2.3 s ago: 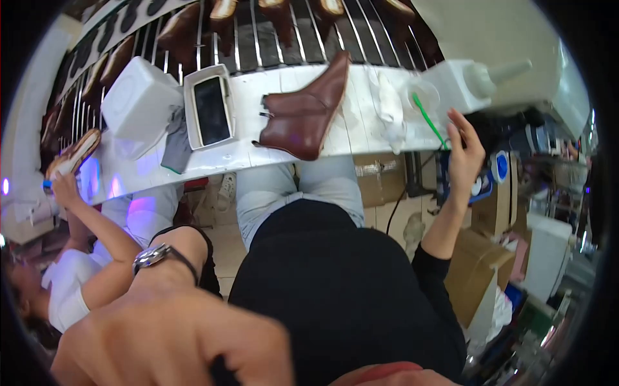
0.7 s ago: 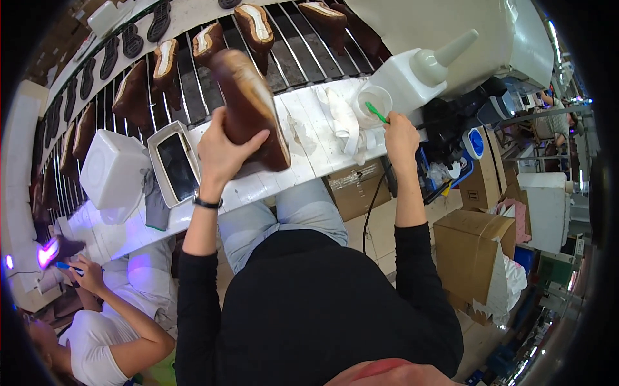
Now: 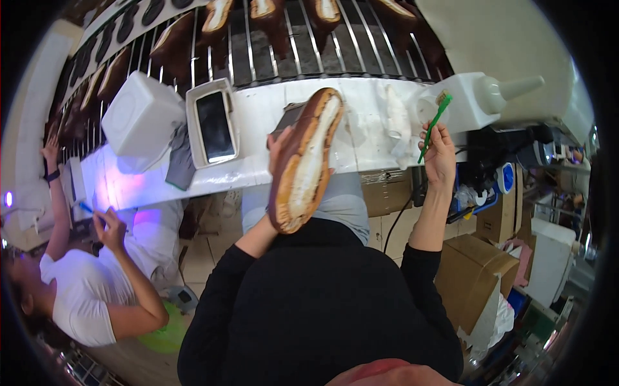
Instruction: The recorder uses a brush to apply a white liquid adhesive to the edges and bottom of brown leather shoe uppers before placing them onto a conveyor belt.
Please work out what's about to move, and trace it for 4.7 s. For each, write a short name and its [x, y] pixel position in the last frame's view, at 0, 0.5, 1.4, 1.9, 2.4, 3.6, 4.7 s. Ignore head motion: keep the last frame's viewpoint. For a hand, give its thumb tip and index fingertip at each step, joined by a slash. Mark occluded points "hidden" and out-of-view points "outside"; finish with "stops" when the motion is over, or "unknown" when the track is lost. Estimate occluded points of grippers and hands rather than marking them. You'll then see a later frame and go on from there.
green toothbrush: [433, 125] [343, 157] [348, 152] [347, 135] [328, 212] [337, 198] [380, 75]
brown leather ankle boot: [302, 159] [312, 162] [316, 166] [315, 165] [311, 163] [312, 167] [330, 118]
left hand: [323, 167]/[296, 130] [338, 172]/[299, 150] [339, 178]/[303, 160] [340, 172]/[306, 157] [332, 168]/[300, 147] [331, 188]/[316, 136] [309, 152]/[339, 115]
right hand: [435, 125]/[429, 122] [350, 172]/[350, 166] [358, 151]/[359, 151] [361, 142]/[362, 147] [341, 212]/[340, 205] [348, 199]/[350, 192] [399, 87]/[407, 78]

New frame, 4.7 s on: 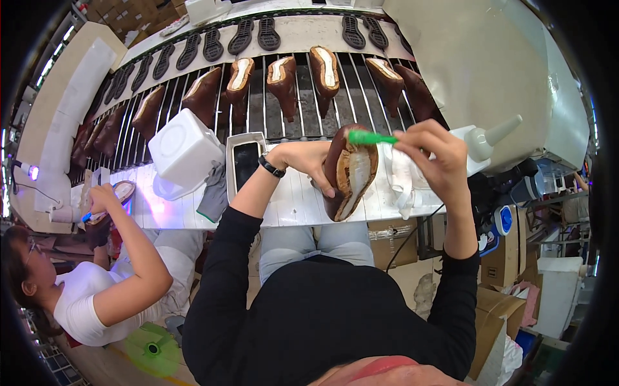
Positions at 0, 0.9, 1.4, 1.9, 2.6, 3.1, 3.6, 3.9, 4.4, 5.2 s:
green toothbrush: [383, 139] [439, 179] [428, 178] [440, 172] [395, 174] [397, 116] [396, 156] [389, 206] [384, 230] [390, 213]
brown leather ankle boot: [348, 172] [324, 150] [317, 183] [334, 193] [355, 196] [359, 188] [352, 190] [348, 187] [344, 185] [348, 204]
left hand: [330, 198]/[355, 171] [321, 180]/[322, 148] [296, 151]/[321, 149] [316, 157]/[343, 164] [347, 162]/[357, 160] [362, 178]/[349, 155] [351, 163]/[353, 153] [339, 151]/[348, 151] [329, 149]/[339, 149] [346, 155]/[360, 169]
right hand: [397, 146]/[402, 139] [438, 189]/[441, 188] [433, 187]/[436, 190] [441, 177]/[435, 176] [399, 179]/[400, 175] [407, 127]/[408, 123] [406, 160]/[409, 155] [397, 206]/[398, 198] [393, 230]/[391, 224] [396, 214]/[395, 206]

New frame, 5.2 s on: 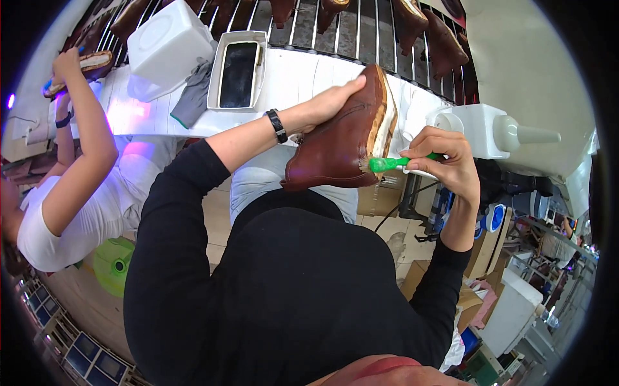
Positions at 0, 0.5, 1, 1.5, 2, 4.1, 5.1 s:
green toothbrush: [400, 162] [401, 153] [396, 147] [397, 154] [446, 151] [434, 99] [454, 161]
brown leather ankle boot: [348, 135] [349, 173] [343, 170] [341, 176] [339, 155] [138, 9] [138, 9]
left hand: [362, 78]/[373, 101] [385, 145]/[397, 157] [381, 145]/[396, 160] [391, 151]/[406, 169] [369, 139]/[386, 165] [136, 20]/[131, 27] outside
right hand: [407, 166]/[408, 156] [405, 158]/[403, 144] [400, 154]/[402, 144] [405, 163]/[405, 148] [449, 162]/[450, 151] [440, 101]/[427, 95] [460, 164]/[450, 155]

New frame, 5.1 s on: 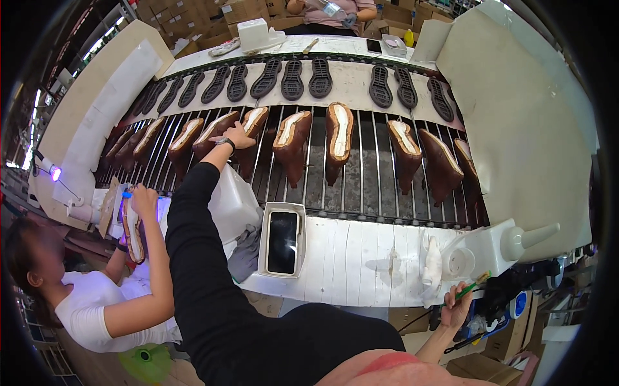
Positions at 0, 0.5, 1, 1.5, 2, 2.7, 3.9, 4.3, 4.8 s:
green toothbrush: [466, 290] [464, 284] [475, 289] [458, 272] [458, 271] [465, 263] [397, 261] [403, 246] [379, 299]
brown leather ankle boot: [251, 133] [244, 129] [219, 100] [348, 229] [361, 260] [339, 281] [353, 293] stops
left hand: [252, 145]/[233, 126] [246, 139]/[224, 115] [221, 84]/[181, 71] [330, 239]/[279, 190] [365, 295]/[378, 271] [368, 297]/[362, 270] [359, 304]/[340, 287] [357, 303]/[339, 276] [368, 304]/[349, 291]
right hand: [471, 292]/[463, 285] [465, 286]/[457, 282] [471, 294]/[466, 287] [460, 277]/[464, 280] [460, 276]/[457, 281] [465, 269]/[459, 261] [402, 269]/[402, 270] [409, 256]/[408, 259] [385, 305]/[385, 305]

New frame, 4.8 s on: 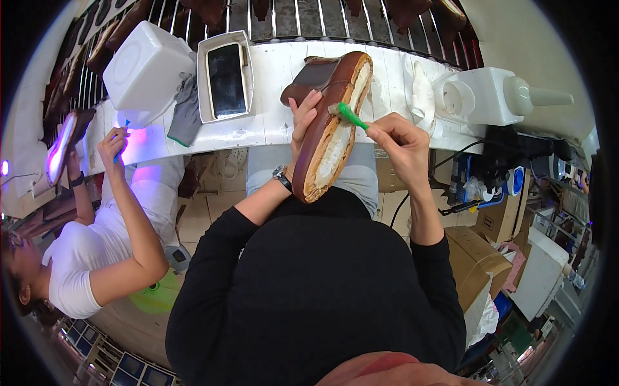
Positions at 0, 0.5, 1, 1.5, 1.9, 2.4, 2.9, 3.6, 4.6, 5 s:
green toothbrush: [360, 123] [381, 113] [374, 98] [366, 170] [392, 90] [405, 62] [471, 86] [456, 122] [364, 80] [354, 63]
brown leather ankle boot: [329, 124] [328, 115] [338, 113] [338, 131] [359, 93] [361, 69] [360, 65] [334, 103] [341, 119] [341, 118]
left hand: [346, 138]/[315, 114] [348, 132]/[312, 85] [354, 127]/[330, 77] [354, 165]/[352, 87] [337, 139]/[370, 92] [333, 99]/[372, 72] [360, 76]/[355, 38] [319, 147]/[333, 109] [351, 178]/[316, 120] [352, 180]/[317, 121]
right hand: [369, 131]/[369, 133] [388, 128]/[388, 127] [387, 112]/[387, 112] [376, 176]/[382, 164] [407, 103]/[418, 86] [424, 69]/[427, 62] [473, 102]/[474, 95] [456, 127]/[453, 127] [373, 86]/[376, 88] [364, 68]/[368, 70]

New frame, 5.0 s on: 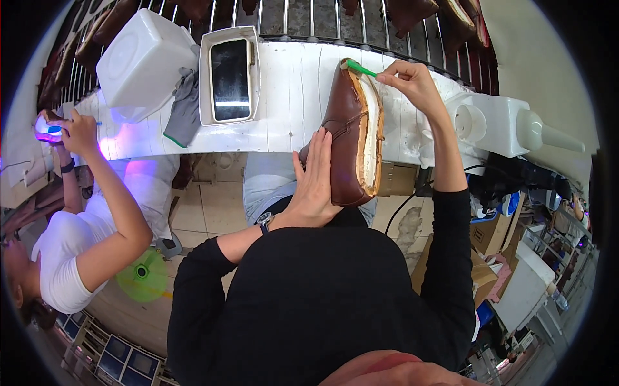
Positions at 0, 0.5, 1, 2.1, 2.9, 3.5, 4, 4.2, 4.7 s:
green toothbrush: [368, 72] [385, 128] [381, 113] [381, 170] [338, 104] [360, 79] [332, 55] [347, 70] [335, 48]
brown leather ankle boot: [350, 133] [350, 135] [351, 136] [345, 143] [307, 118] [302, 107] [303, 101] [303, 102] [302, 96]
right hand: [379, 79]/[382, 82] [394, 133]/[396, 133] [394, 123]/[397, 126] [388, 174]/[389, 165] [347, 97]/[345, 81] [370, 78]/[372, 73] [348, 58]/[349, 51] [359, 69]/[356, 61] [354, 46]/[354, 40]

